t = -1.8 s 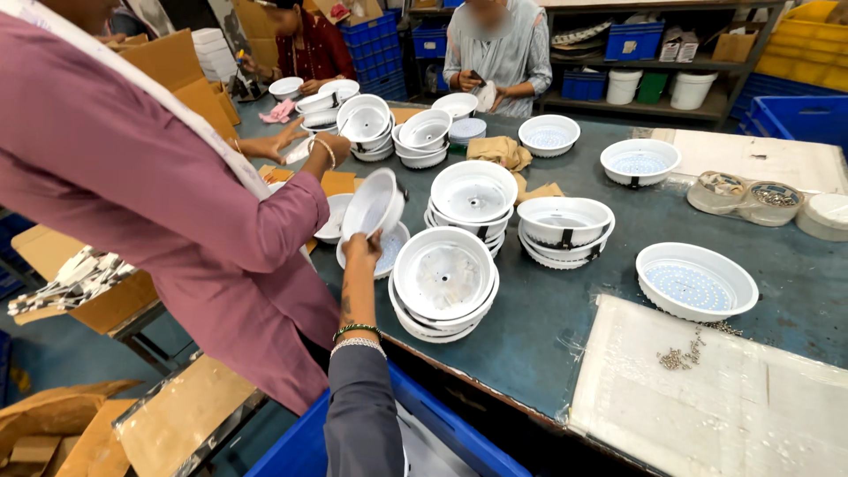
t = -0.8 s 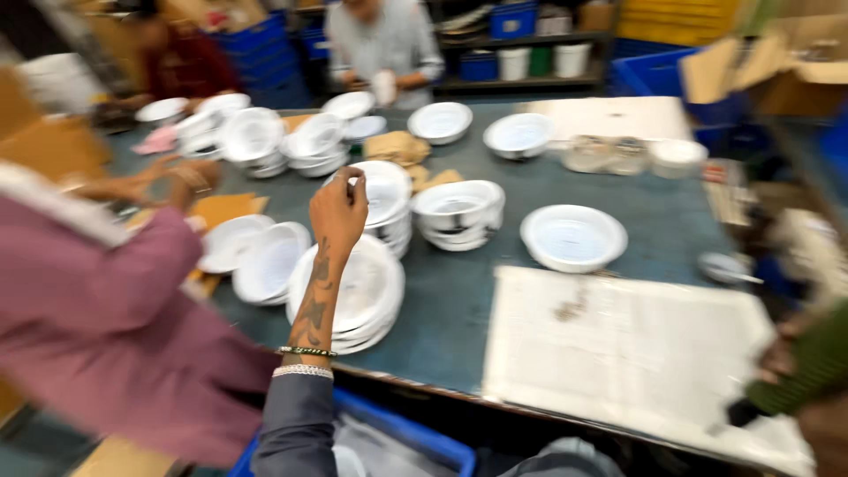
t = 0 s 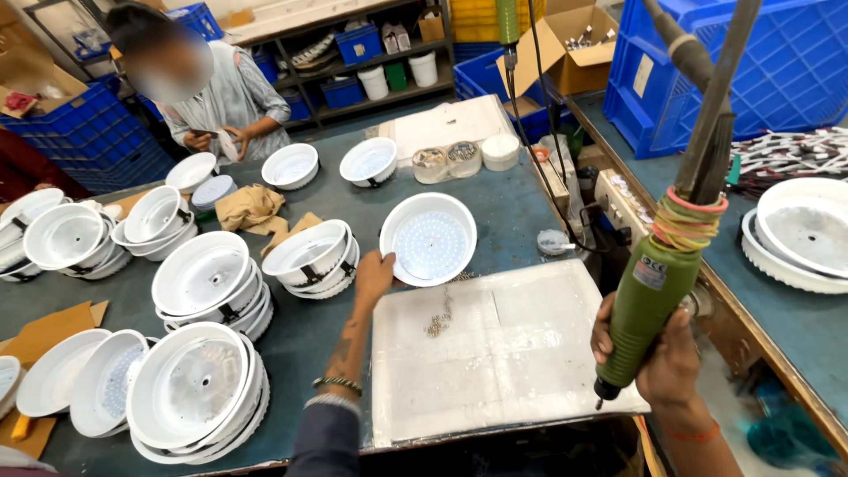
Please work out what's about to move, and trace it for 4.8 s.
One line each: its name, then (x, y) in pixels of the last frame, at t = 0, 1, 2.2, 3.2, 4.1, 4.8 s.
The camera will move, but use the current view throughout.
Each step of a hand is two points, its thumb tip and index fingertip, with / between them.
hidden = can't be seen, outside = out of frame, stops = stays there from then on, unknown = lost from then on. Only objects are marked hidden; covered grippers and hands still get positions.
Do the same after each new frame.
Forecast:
white round LED light housing: (428, 240) (484, 365) stops
green electric screwdriver: (652, 298) (619, 312) (558, 312) (533, 337) (565, 308) (546, 304)
left hand: (393, 256)/(390, 264) (419, 342)/(415, 327) (464, 440)/(440, 422) (476, 452)/(453, 436) (419, 381)/(409, 386) (437, 368)/(430, 403)
right hand: (695, 313)/(605, 313) (669, 329)/(578, 334) (600, 341)/(513, 348) (575, 371)/(492, 370) (600, 341)/(524, 329) (569, 329)/(518, 319)

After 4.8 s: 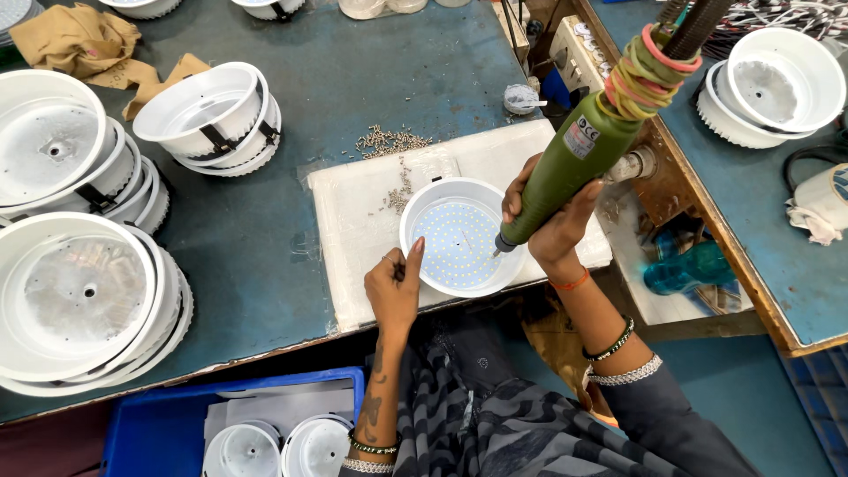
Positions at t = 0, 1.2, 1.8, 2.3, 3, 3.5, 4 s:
green electric screwdriver: (571, 162) (557, 184) (566, 187) (609, 158) (608, 119) (625, 125) (629, 117)
left hand: (418, 245)/(410, 281) (414, 247)/(411, 282) (413, 248)/(412, 283) (469, 271)/(457, 255) (484, 251)/(477, 240) (501, 253)/(489, 249) (512, 251)/(481, 218)
right hand: (606, 187)/(527, 183) (590, 214)/(514, 197) (593, 221)/(518, 201) (647, 186)/(550, 176) (658, 156)/(544, 156) (682, 157)/(560, 152) (676, 146)/(568, 138)

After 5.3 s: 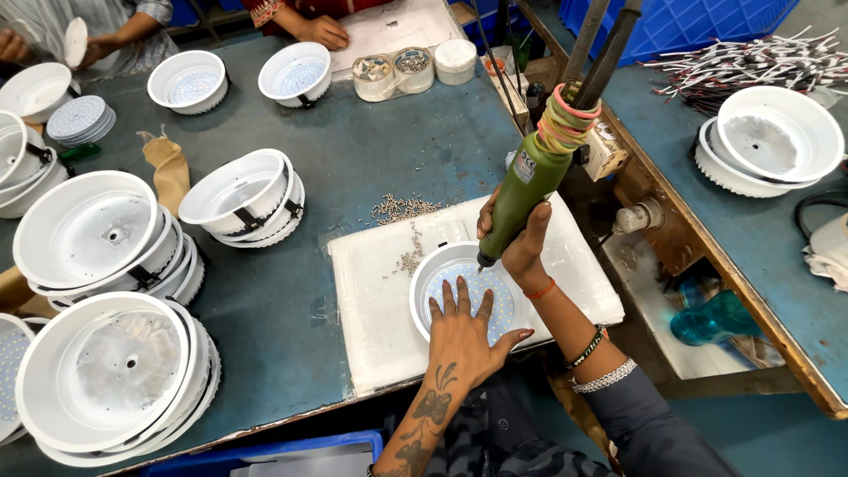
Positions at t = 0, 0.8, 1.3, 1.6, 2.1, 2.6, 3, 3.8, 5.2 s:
green electric screwdriver: (526, 188) (504, 189) (598, 170) (602, 189) (585, 188) (579, 195) (573, 196) (549, 210) (483, 206)
left hand: (526, 333)/(484, 290) (526, 332)/(485, 291) (438, 293)/(429, 270) (375, 269)/(373, 250) (402, 277)/(409, 267) (395, 268)/(386, 269) (415, 314)/(410, 308) (462, 342)/(456, 340) (421, 308)/(417, 337)
right hand: (552, 210)/(494, 201) (535, 207)/(479, 204) (653, 176)/(557, 198) (658, 192)/(558, 209) (641, 195)/(544, 212) (637, 203)/(536, 219) (637, 206)/(527, 228) (608, 234)/(499, 246) (514, 223)/(454, 217)

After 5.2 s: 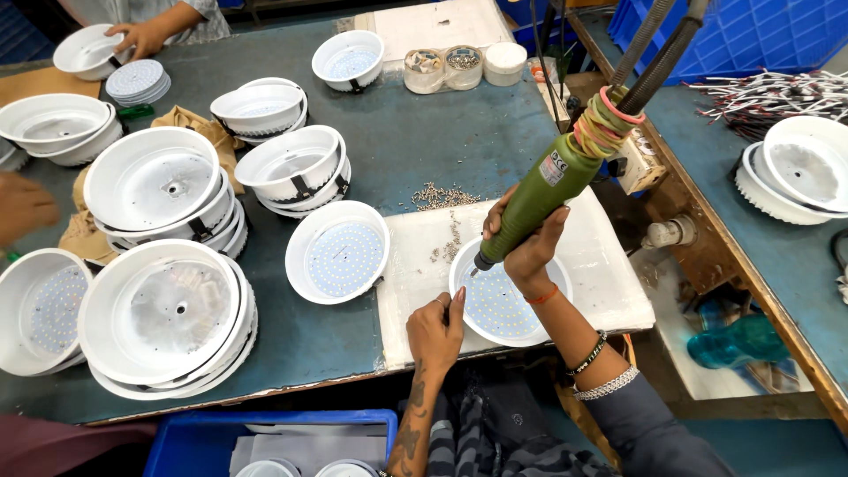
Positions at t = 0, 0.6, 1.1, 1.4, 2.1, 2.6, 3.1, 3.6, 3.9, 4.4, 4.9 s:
green electric screwdriver: (541, 196) (532, 198) (569, 183) (586, 187) (580, 189) (570, 189) (521, 195) (497, 193) (504, 194) (504, 190) (500, 197)
left hand: (461, 291)/(452, 319) (460, 287)/(450, 312) (487, 295)/(477, 284) (497, 293)/(491, 291) (491, 294)/(487, 297) (470, 282)/(452, 266) (458, 275)/(450, 302) stops
right hand: (572, 213)/(508, 205) (558, 217)/(500, 208) (608, 206)/(529, 201) (628, 211)/(541, 204) (620, 210)/(534, 205) (605, 212)/(526, 204) (547, 213)/(490, 202) (521, 213)/(471, 211) (527, 215)/(474, 209) (530, 204)/(472, 211) (528, 203)/(468, 218)

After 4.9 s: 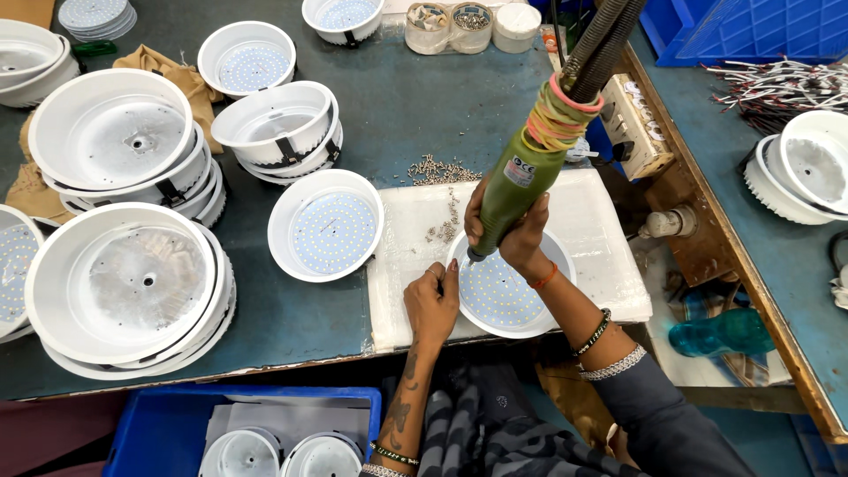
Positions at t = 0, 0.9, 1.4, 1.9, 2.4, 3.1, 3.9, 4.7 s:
green electric screwdriver: (518, 186) (673, 185) (677, 197) (665, 196) (680, 204) (646, 205) (706, 208) (696, 207)
left hand: (453, 262)/(446, 290) (418, 262)/(413, 256) (442, 298)/(445, 286) (423, 296)/(417, 292) (457, 299)/(446, 300) (462, 297)/(456, 301) (506, 317)/(497, 305) (526, 315)/(526, 311)
right hand: (552, 195)/(478, 205) (745, 201)/(615, 207) (747, 220)/(611, 226) (734, 221)/(595, 232) (753, 241)/(600, 234) (718, 244)/(569, 242) (767, 245)/(631, 229) (771, 249)/(625, 228)

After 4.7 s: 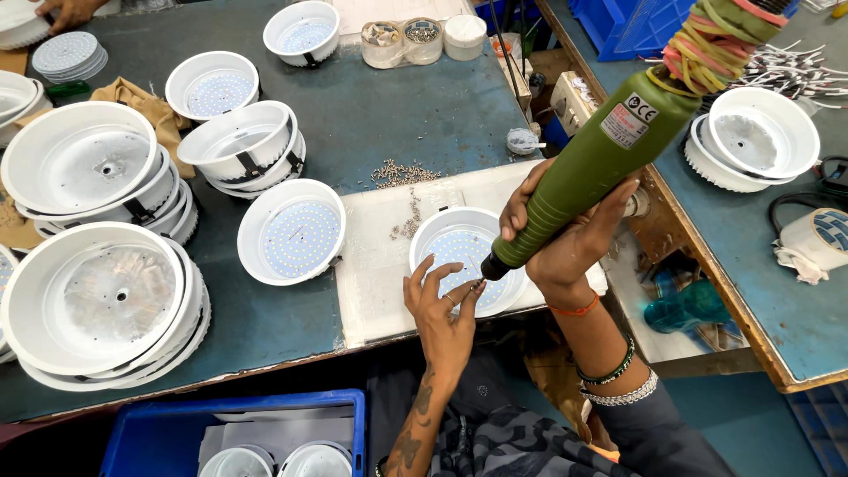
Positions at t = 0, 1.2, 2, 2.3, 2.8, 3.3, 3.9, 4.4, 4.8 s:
green electric screwdriver: (587, 166) (571, 195) (589, 164) (585, 164) (586, 165) (574, 188) (562, 190) (556, 194) (621, 154)
left hand: (479, 289)/(480, 286) (419, 256)/(412, 248) (481, 280)/(476, 278) (478, 281)/(475, 279) (488, 281)/(474, 271) (412, 253)/(409, 246) (421, 254)/(417, 246) (420, 255)/(415, 243) (391, 248)/(389, 241)
right hand: (644, 193)/(538, 192) (604, 215)/(533, 207) (637, 191)/(536, 189) (633, 192)/(534, 191) (633, 192)/(534, 191) (611, 207)/(538, 200) (594, 207)/(528, 203) (591, 209)/(523, 206) (666, 178)/(573, 185)

